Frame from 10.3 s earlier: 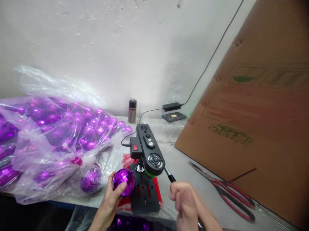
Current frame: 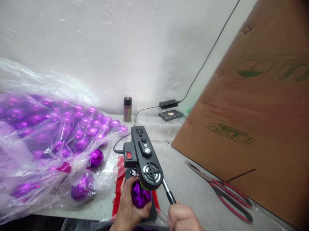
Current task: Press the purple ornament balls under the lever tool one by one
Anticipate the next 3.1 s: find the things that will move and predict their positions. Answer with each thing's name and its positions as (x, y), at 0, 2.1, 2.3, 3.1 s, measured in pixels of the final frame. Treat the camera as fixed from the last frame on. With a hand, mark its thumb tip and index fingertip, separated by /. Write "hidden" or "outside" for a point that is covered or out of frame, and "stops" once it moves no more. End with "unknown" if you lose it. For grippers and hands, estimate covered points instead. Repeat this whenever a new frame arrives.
purple ornament ball: (96, 158) (96, 156) (100, 156) (123, 186)
left hand: (145, 200)/(138, 180) (99, 160)/(101, 155) (103, 160)/(101, 147) (125, 194)/(116, 173)

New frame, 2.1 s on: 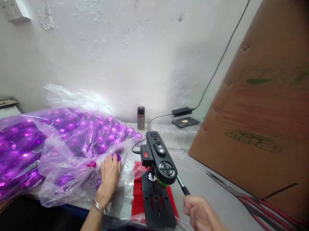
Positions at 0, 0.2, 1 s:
purple ornament ball: (115, 160) (118, 160) (140, 190)
left hand: (118, 164)/(119, 159) (120, 165)/(118, 152) (142, 198)/(133, 177)

